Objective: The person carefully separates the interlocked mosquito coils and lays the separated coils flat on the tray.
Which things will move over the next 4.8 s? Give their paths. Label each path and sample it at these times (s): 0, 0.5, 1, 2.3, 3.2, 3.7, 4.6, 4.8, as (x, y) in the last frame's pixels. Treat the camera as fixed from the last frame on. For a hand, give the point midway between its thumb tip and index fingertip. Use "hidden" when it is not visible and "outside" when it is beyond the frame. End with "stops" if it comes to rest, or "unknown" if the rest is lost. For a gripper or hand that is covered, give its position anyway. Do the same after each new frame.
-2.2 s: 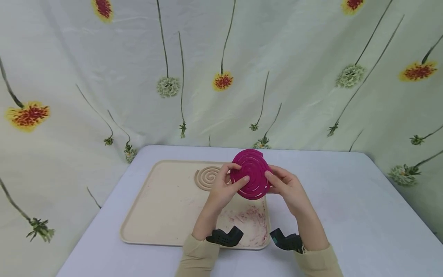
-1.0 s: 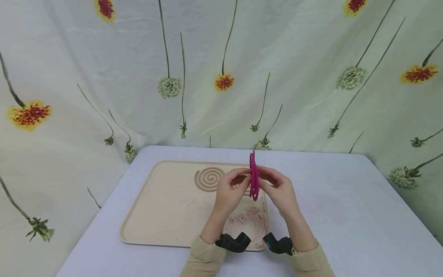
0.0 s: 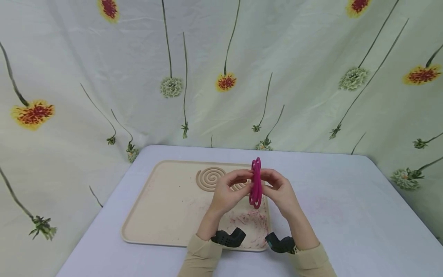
magenta spiral mosquito coil: (255, 183) (256, 185) (256, 186) (256, 193) (256, 191) (256, 191) (253, 193) (252, 194)
magenta spiral mosquito coil: (257, 183) (258, 185) (258, 186) (260, 193) stops
left hand: (244, 180) (245, 180) (244, 182) (245, 187) (245, 188) (246, 188) (243, 189) (242, 188)
right hand: (248, 178) (248, 178) (248, 182) (247, 188) (248, 189) (248, 189) (249, 192) (250, 192)

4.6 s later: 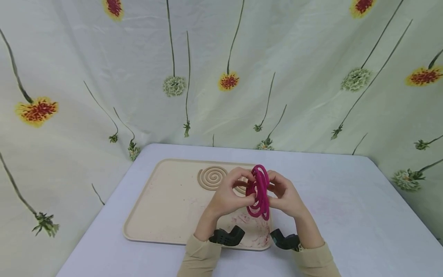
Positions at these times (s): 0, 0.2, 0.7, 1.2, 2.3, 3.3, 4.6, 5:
magenta spiral mosquito coil: (256, 192) (255, 193) (252, 195) (250, 199) (255, 190) (245, 182) (245, 190) (246, 185)
magenta spiral mosquito coil: (262, 192) (262, 192) (263, 194) (263, 199) (266, 194) (270, 188) (268, 181) (269, 178)
left hand: (246, 187) (244, 186) (241, 189) (241, 192) (242, 180) (237, 185) (237, 191) (238, 186)
right hand: (251, 191) (253, 191) (254, 187) (252, 191) (255, 184) (264, 178) (261, 184) (262, 180)

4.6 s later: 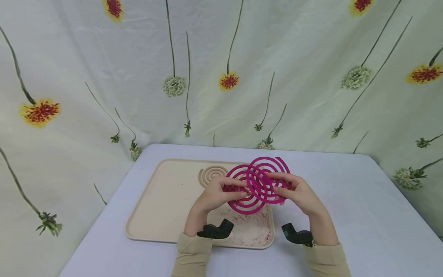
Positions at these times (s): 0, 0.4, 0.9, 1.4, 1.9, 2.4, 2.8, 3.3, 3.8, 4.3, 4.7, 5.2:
magenta spiral mosquito coil: (246, 189) (247, 184) (240, 166) (239, 166) (243, 176) (245, 177) (248, 162) (251, 175) (254, 186) (252, 184) (250, 168) (256, 175)
magenta spiral mosquito coil: (269, 180) (270, 177) (273, 160) (268, 164) (270, 183) (273, 185) (273, 166) (269, 179) (269, 191) (268, 188) (266, 170) (266, 175)
left hand: (238, 190) (239, 185) (234, 165) (232, 166) (235, 174) (237, 175) (241, 166) (239, 173) (241, 178) (239, 175) (234, 161) (237, 172)
right hand: (262, 183) (262, 179) (263, 163) (260, 168) (262, 182) (265, 184) (267, 165) (266, 177) (265, 183) (264, 180) (266, 164) (266, 174)

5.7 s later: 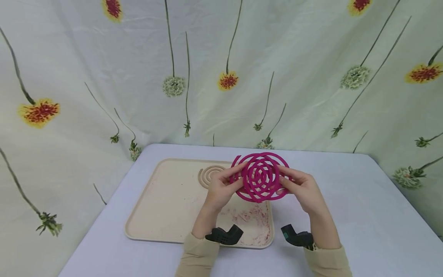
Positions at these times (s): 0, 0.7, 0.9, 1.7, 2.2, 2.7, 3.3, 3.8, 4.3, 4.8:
magenta spiral mosquito coil: (255, 178) (245, 160) (245, 176) (243, 176) (241, 160) (240, 200) (244, 174) (244, 152) (243, 181) (241, 192)
magenta spiral mosquito coil: (267, 177) (266, 160) (263, 178) (268, 176) (276, 160) (273, 199) (273, 173) (276, 161) (275, 177) (276, 194)
left hand: (237, 171) (231, 162) (230, 174) (228, 170) (224, 159) (232, 189) (230, 164) (230, 160) (232, 181) (234, 191)
right hand: (269, 172) (265, 165) (261, 177) (264, 172) (272, 160) (262, 193) (266, 168) (271, 159) (269, 175) (269, 193)

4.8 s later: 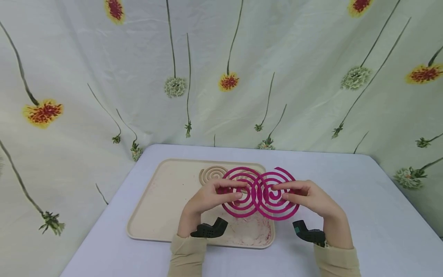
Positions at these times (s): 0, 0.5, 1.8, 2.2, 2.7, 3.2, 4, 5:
magenta spiral mosquito coil: (242, 192) (236, 157) (229, 158) (223, 167) (214, 172) (214, 182) (208, 191) (209, 205)
magenta spiral mosquito coil: (276, 194) (277, 157) (286, 154) (281, 159) (270, 162) (255, 183) (247, 205) (248, 210)
left hand: (235, 191) (228, 166) (216, 158) (208, 161) (198, 163) (201, 170) (194, 179) (195, 193)
right hand: (270, 193) (267, 169) (279, 160) (274, 175) (270, 174) (262, 176) (250, 192) (252, 199)

